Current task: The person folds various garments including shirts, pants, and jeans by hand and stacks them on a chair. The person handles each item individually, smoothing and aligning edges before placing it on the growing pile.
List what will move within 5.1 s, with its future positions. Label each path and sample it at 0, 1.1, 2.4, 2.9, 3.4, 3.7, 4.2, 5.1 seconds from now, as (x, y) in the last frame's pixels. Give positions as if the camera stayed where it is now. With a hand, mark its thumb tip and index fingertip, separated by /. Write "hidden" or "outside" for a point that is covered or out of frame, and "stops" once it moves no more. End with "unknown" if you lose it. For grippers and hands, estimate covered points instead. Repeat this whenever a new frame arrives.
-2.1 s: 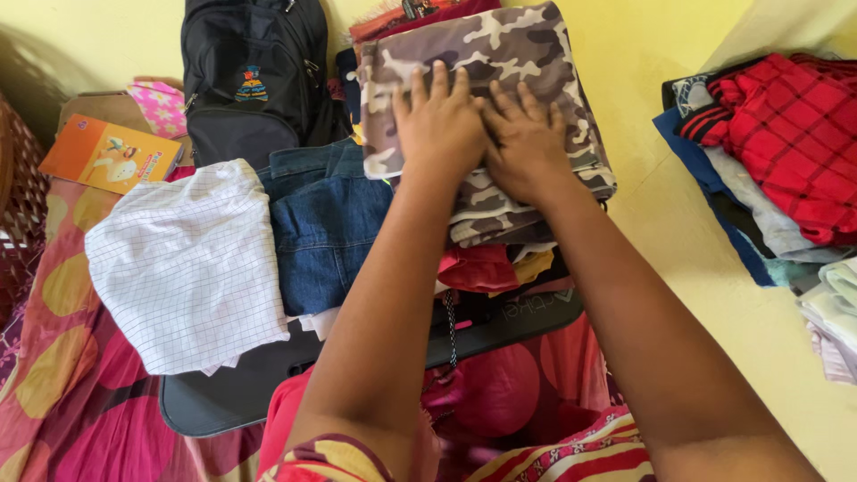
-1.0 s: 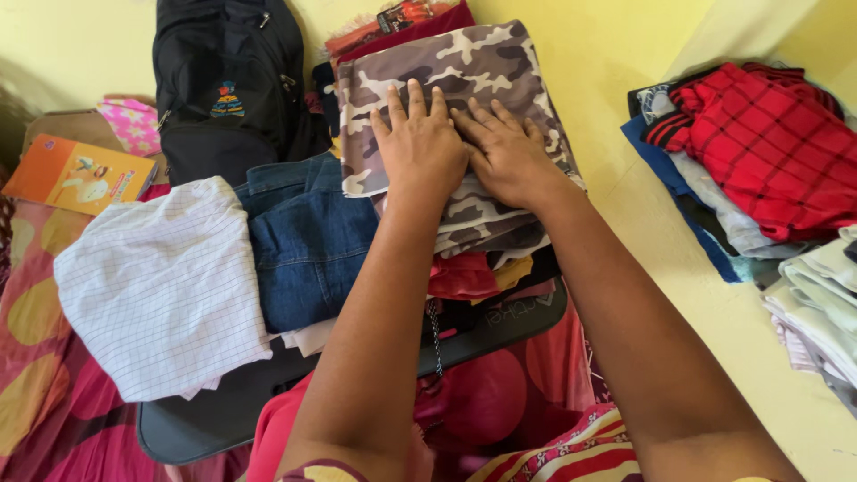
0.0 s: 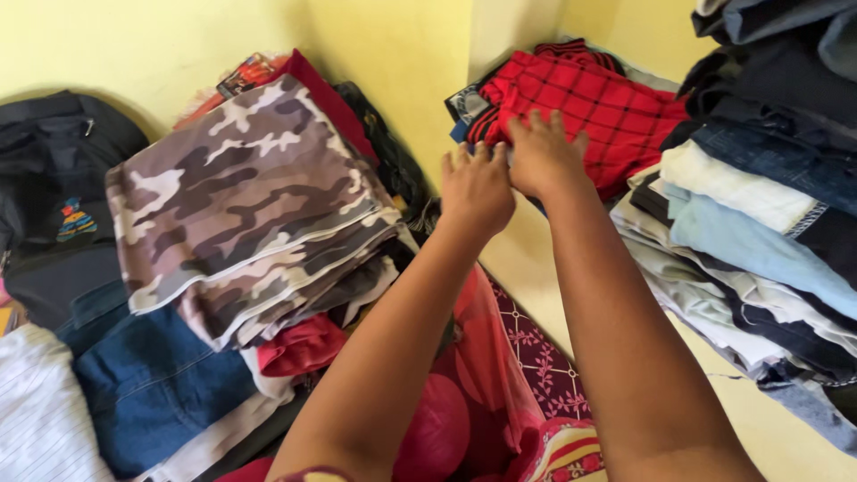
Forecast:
red checked garment: (589, 114) (580, 106) (533, 92) (555, 53) (466, 47) (286, 40) (268, 182) (245, 189)
left hand: (500, 177)/(497, 140) (541, 110)/(544, 105) (515, 134)/(451, 64) (511, 15)/(492, 18) outside outside (197, 262)/(217, 234) (117, 112)/(99, 81)
right hand: (510, 155)/(514, 124) (562, 100)/(575, 80) (578, 38)/(554, 43) (555, 85)/(616, 97) (525, 30)/(494, 51) (353, 46)/(332, 49) (351, 173)/(331, 155) (318, 146)/(293, 112)

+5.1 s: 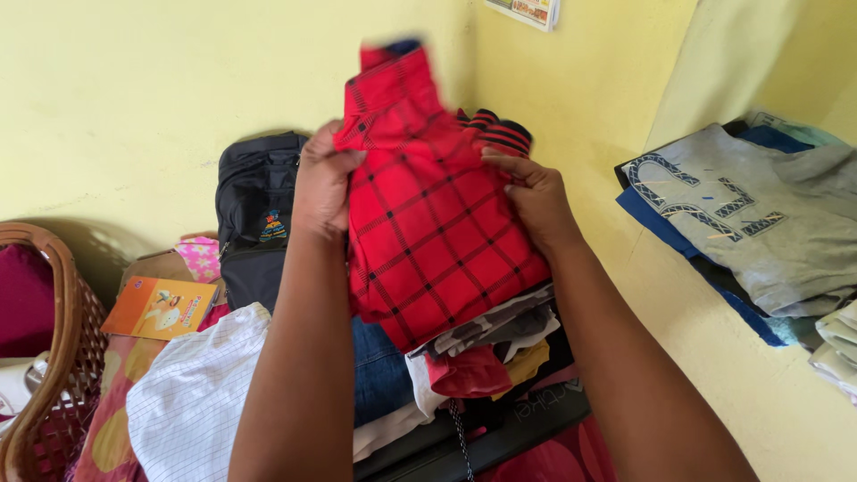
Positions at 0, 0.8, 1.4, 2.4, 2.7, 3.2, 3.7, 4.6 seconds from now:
red checked garment: (435, 221) (442, 215) (440, 243) stops
grey printed T-shirt: (757, 214) (757, 214) (757, 214) (787, 183) (792, 177) (817, 170) (772, 164) (463, 139)
left hand: (366, 153)/(363, 130) (473, 216)/(456, 179) (545, 224)/(533, 181) (677, 296)/(681, 257) (726, 238)/(730, 172) (751, 182)/(753, 179) (650, 170)/(649, 152) (395, 89)/(411, 79)
right hand: (503, 190)/(488, 160) (482, 208)/(471, 178) (555, 225)/(539, 181) (786, 213)/(794, 218) (794, 202)/(799, 209) (768, 212)/(795, 197) (805, 156)/(817, 152) (472, 208)/(496, 155)

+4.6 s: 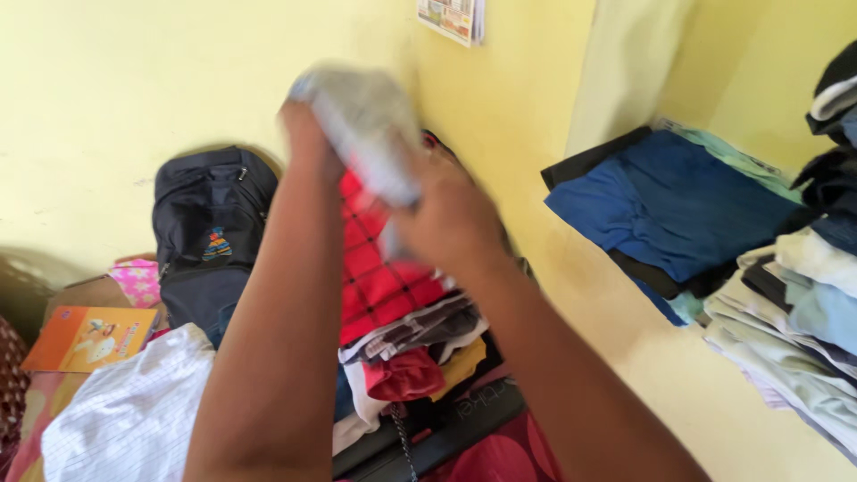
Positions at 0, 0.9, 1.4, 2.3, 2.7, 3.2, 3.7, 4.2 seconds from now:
grey printed T-shirt: (368, 134) (362, 220) (366, 233) stops
blue T-shirt: (669, 204) (669, 204) (669, 204) (669, 204) (669, 204) (669, 204) (682, 175) (668, 165)
left hand: (312, 87)/(328, 77) (306, 210)/(294, 146) (387, 230)/(369, 195) (471, 225)/(460, 176) (534, 234)/(540, 188) (661, 260)/(664, 223) (667, 244)/(656, 229) (632, 171)/(616, 175)
right hand: (378, 201)/(403, 149) (426, 206)/(428, 175) (394, 246)/(386, 209) (488, 235)/(475, 181) (536, 233)/(546, 185) (614, 227)/(632, 216) (642, 209)/(647, 208) (667, 153)/(726, 179)

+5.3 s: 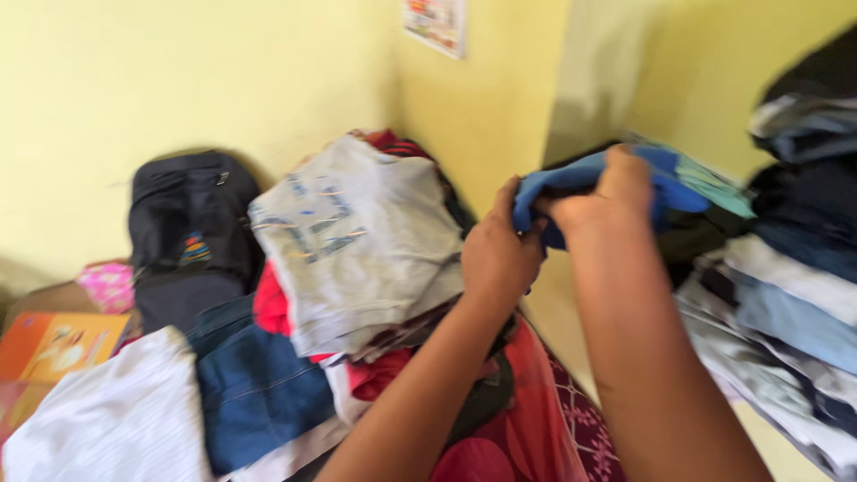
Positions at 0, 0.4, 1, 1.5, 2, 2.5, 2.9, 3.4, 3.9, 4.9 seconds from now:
blue T-shirt: (596, 187) (494, 138) outside (218, 339) (269, 351) (243, 358) stops
left hand: (540, 222)/(511, 176) (433, 197)/(404, 132) outside (152, 344)/(176, 314) (230, 349)/(223, 291) (261, 342)/(236, 311) (270, 343)/(243, 313) (288, 376)/(268, 348) (383, 442)/(386, 423) (563, 357)/(561, 314)
right hand: (620, 143)/(584, 147) (581, 93)/(506, 77) (12, 142)/outside (250, 323)/(237, 318) (301, 394)/(294, 398) (278, 348)/(278, 318) (302, 350)/(299, 319) (301, 400)/(294, 362) (372, 464)/(378, 439) (580, 275)/(600, 238)

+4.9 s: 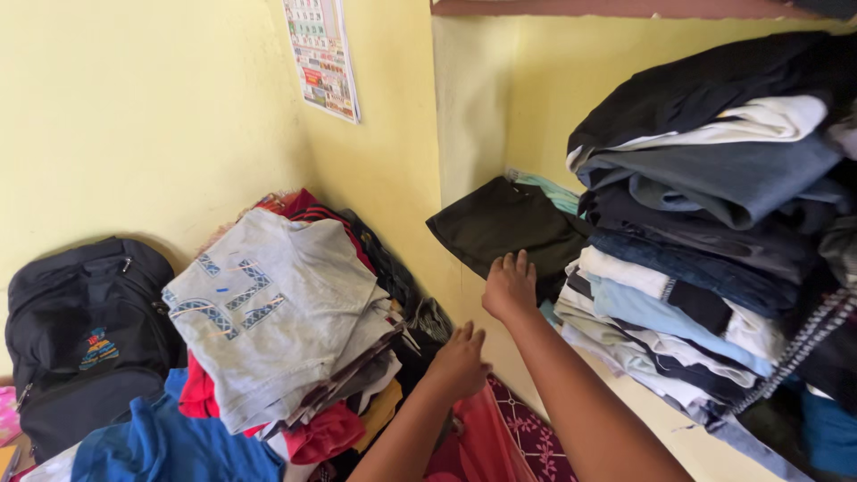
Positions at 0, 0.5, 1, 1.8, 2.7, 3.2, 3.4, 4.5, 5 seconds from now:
dark olive pants: (506, 228) (506, 228) (509, 224) (479, 236) (218, 325) (81, 464) (70, 434) outside outside
left hand: (489, 369)/(481, 330) (499, 290)/(495, 258) (488, 249)/(486, 214) (451, 223)/(455, 218) (130, 281)/(117, 232) (28, 401)/(36, 366) (38, 393)/(18, 362) outside outside
right hand: (491, 291)/(502, 255) (512, 273)/(521, 248) (520, 241)/(523, 242) (497, 245)/(494, 218) (231, 314)/(179, 273) (79, 440)/(48, 403) (80, 444)/(47, 395) outside outside

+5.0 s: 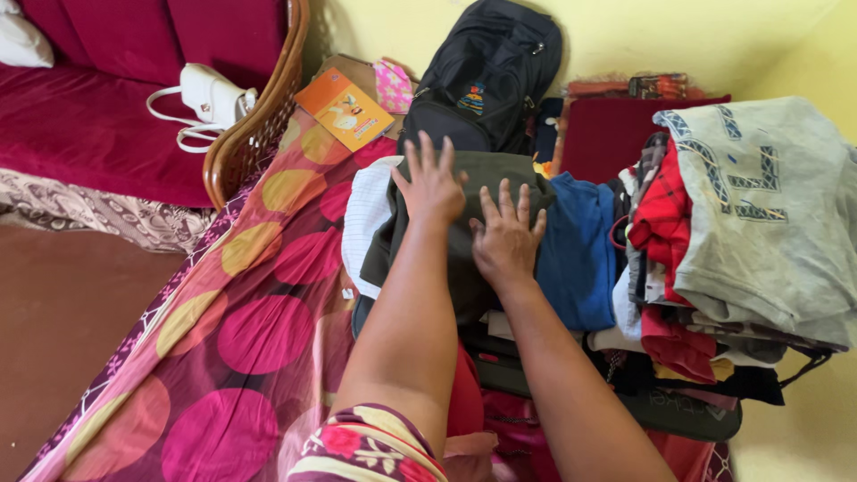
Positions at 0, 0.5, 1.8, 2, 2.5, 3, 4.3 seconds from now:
left hand: (460, 180)/(443, 141) (467, 210)/(447, 180) outside outside outside outside outside
right hand: (472, 227)/(483, 193) (468, 242)/(472, 208) (693, 376)/(695, 364) (797, 454)/(803, 433) outside unknown

